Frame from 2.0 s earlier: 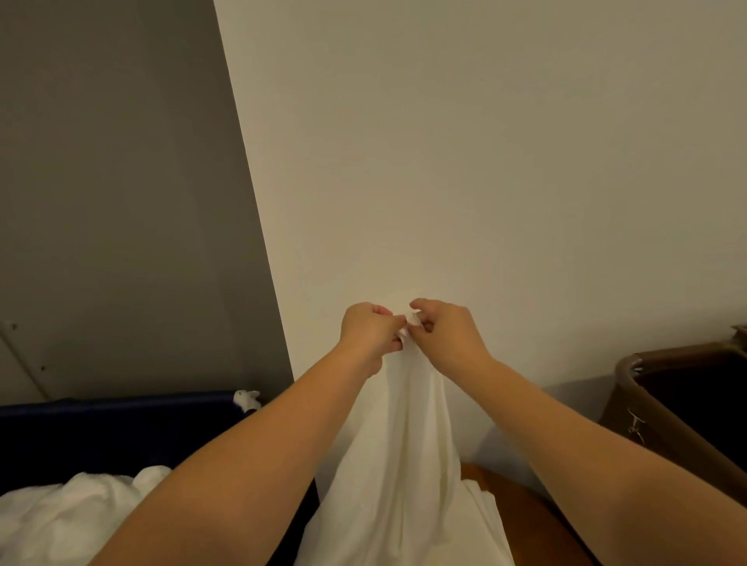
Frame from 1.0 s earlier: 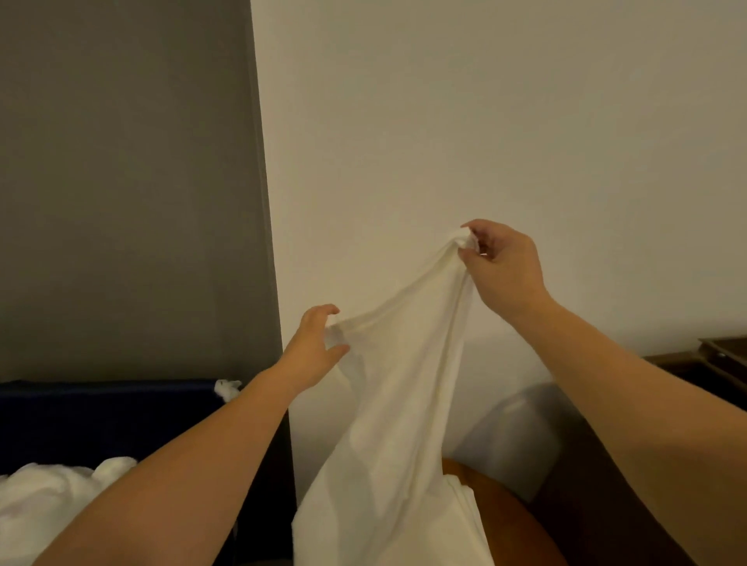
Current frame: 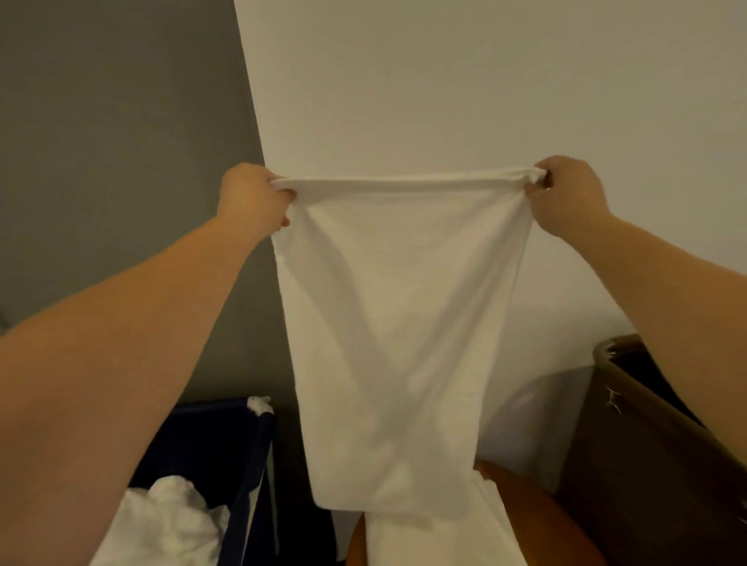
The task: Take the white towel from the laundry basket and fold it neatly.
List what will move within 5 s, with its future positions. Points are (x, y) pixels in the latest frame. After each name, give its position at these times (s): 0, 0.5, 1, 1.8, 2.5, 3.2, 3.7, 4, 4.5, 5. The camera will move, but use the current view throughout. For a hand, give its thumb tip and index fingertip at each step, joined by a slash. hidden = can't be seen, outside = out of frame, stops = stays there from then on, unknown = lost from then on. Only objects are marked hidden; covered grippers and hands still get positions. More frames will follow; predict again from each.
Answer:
white towel: (394, 333) (413, 350) (443, 449) (444, 543) (445, 564) outside outside outside outside (443, 549)
stack of folded white towels: (444, 537) (444, 537) (444, 537) hidden hidden hidden hidden hidden outside outside
left hand: (287, 187)/(290, 195) (304, 191)/(313, 189) (358, 301)/(363, 293) (360, 476)/(367, 471) outside (414, 511)/(404, 488) (405, 518)/(383, 492) outside/(405, 540) outside outside
right hand: (537, 181)/(528, 184) (599, 186)/(587, 168) (574, 292)/(571, 281) (519, 464)/(514, 456) outside (436, 516)/(442, 484) (441, 511)/(453, 483) (452, 553)/(467, 518) outside outside/(468, 551)

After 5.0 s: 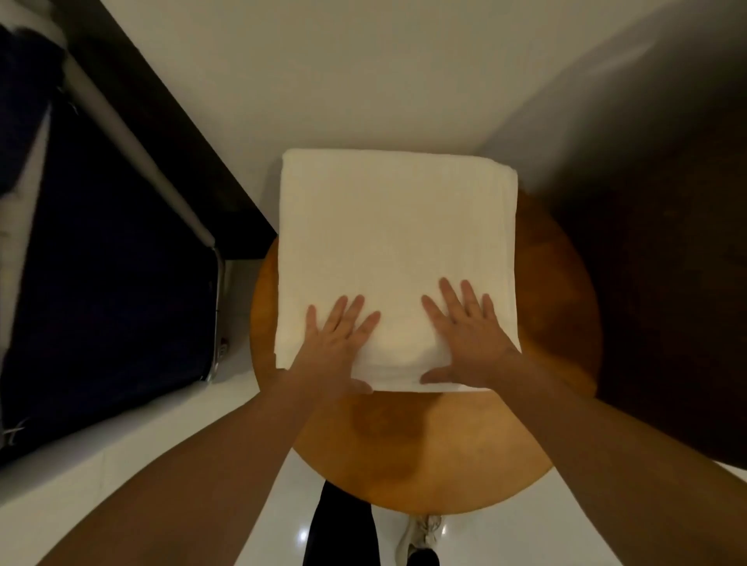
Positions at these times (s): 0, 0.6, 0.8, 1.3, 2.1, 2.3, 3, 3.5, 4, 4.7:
white towel: (397, 266) (386, 226) stops
stack of folded white towels: (397, 385) (232, 269) (232, 269) (232, 269) (232, 269) (232, 269) (232, 269) (232, 269) (232, 269) hidden
left hand: (375, 381)/(375, 307) outside outside unknown
right hand: (417, 370)/(426, 291) outside/(70, 565) unknown

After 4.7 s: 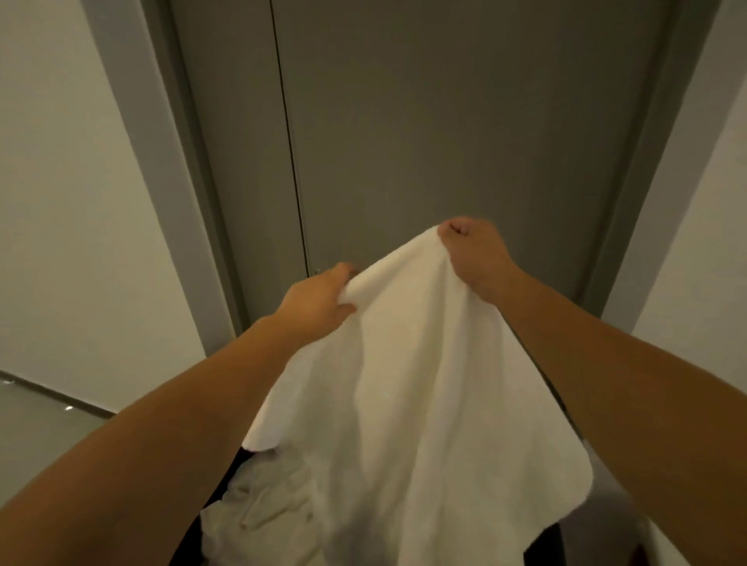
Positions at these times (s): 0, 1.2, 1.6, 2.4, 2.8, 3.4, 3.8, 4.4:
white towel: (420, 403) (413, 333) (401, 405) (411, 393) (423, 368) (404, 398) (398, 404) (411, 387)
left hand: (357, 303)/(353, 269) (427, 415)/(425, 367) (396, 284)/(400, 293) (356, 262)/(371, 264) (316, 282)/(312, 298) (350, 261)/(344, 284) (383, 257)/(380, 278) (332, 354)/(324, 358)
right hand: (446, 229)/(457, 246) (457, 160)/(447, 169) (460, 264)/(445, 264) (476, 276)/(469, 266) (524, 181)/(519, 192) (478, 237)/(462, 230) (387, 303)/(398, 305) (479, 215)/(481, 224)

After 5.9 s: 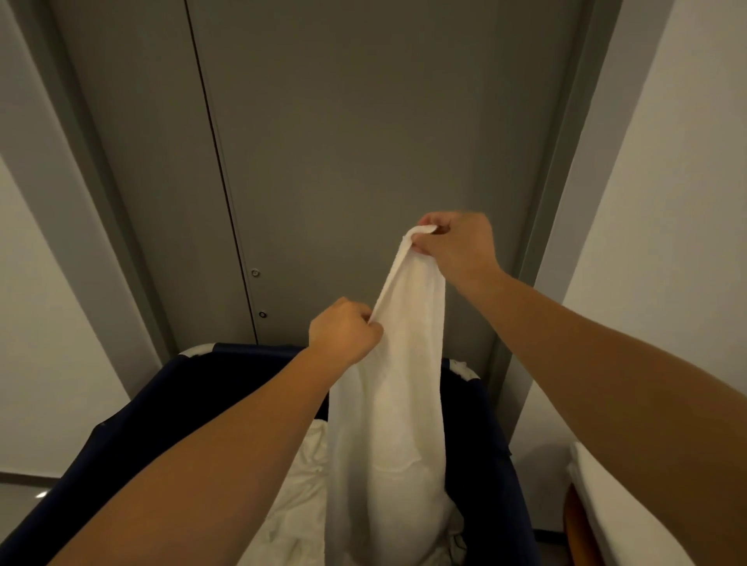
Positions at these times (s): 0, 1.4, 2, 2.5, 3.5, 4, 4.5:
white towel: (391, 408) (360, 433) (402, 397) (397, 416) (367, 429) (379, 424) (406, 418)
left hand: (370, 326)/(367, 337) (359, 318)/(348, 330) (328, 331)/(321, 341) (348, 303)/(358, 313) (342, 342)/(344, 344) (356, 338)/(357, 343) (356, 349)/(352, 357)
right hand: (418, 235)/(415, 225) (375, 298)/(380, 301) (473, 245)/(478, 247) (447, 349)/(446, 342) (377, 332)/(394, 335) (403, 339)/(406, 346) (431, 330)/(442, 338)

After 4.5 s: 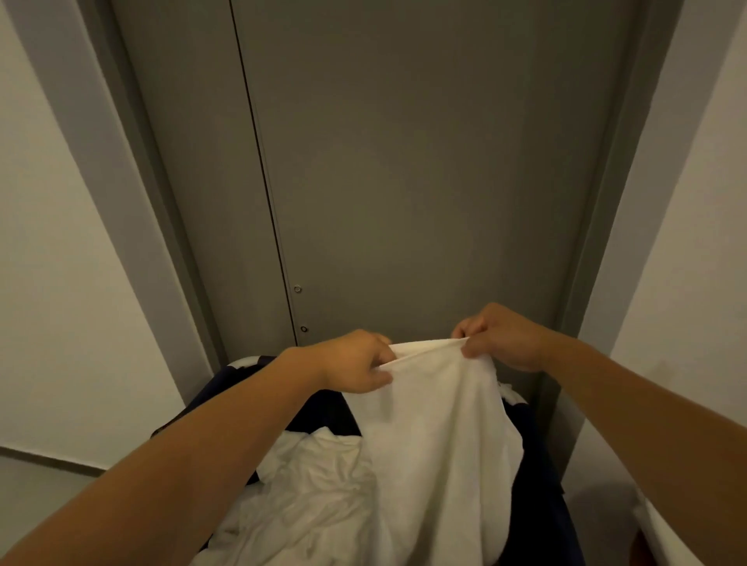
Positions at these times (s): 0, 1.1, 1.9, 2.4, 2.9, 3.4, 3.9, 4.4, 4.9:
white towel: (441, 449) (373, 388) (341, 391) (336, 412) (331, 428) (319, 437) (315, 441) (343, 411) (361, 448)
left hand: (389, 373)/(386, 381) (320, 205)/(315, 212) (253, 223)/(258, 226) (213, 267)/(213, 272) (190, 313)/(187, 324) (175, 346)/(172, 351) (260, 323)/(271, 323) (328, 319)/(328, 319) (336, 360)/(340, 350)
right hand: (469, 356)/(480, 365) (432, 407)/(443, 407) (432, 389)/(453, 379) (503, 384)/(506, 359) (529, 382)/(527, 392) (509, 359)/(509, 358) (430, 306)/(438, 320) (362, 303)/(366, 300) (383, 336)/(378, 336)

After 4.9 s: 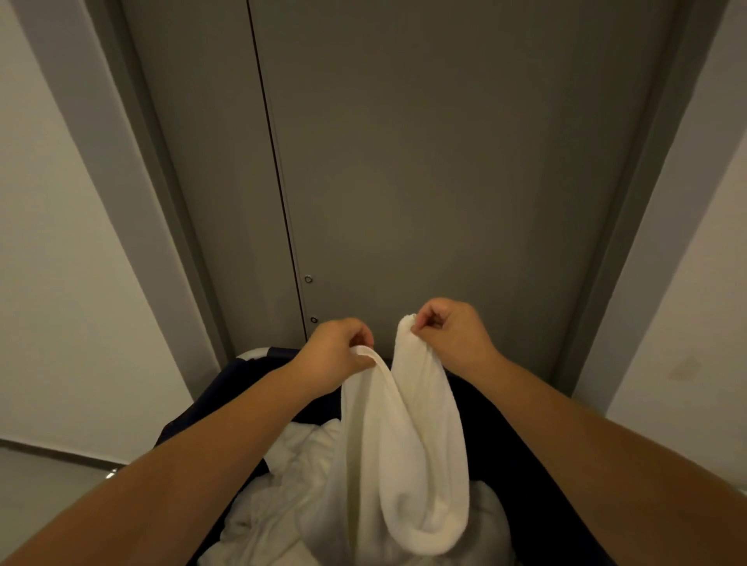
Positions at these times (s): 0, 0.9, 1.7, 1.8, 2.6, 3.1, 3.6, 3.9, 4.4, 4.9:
white towel: (403, 449) (410, 477) (399, 433) (393, 434) (388, 435) (375, 412) (380, 355) (395, 337) (472, 304) outside
left hand: (371, 355)/(375, 345) (406, 371)/(403, 370) (361, 320)/(356, 317) (356, 325)/(351, 323) (329, 322)/(326, 323) (305, 286)/(307, 283) (286, 203)/(283, 198) (299, 167)/(293, 163) (359, 96)/(355, 101) outside
right hand: (420, 331)/(418, 330) (408, 369)/(421, 360) (481, 383)/(476, 380) (463, 396)/(468, 399) (475, 445)/(492, 429) (495, 380)/(493, 378) (484, 279)/(498, 276) (517, 219)/(537, 226) (659, 111)/(678, 100) unknown

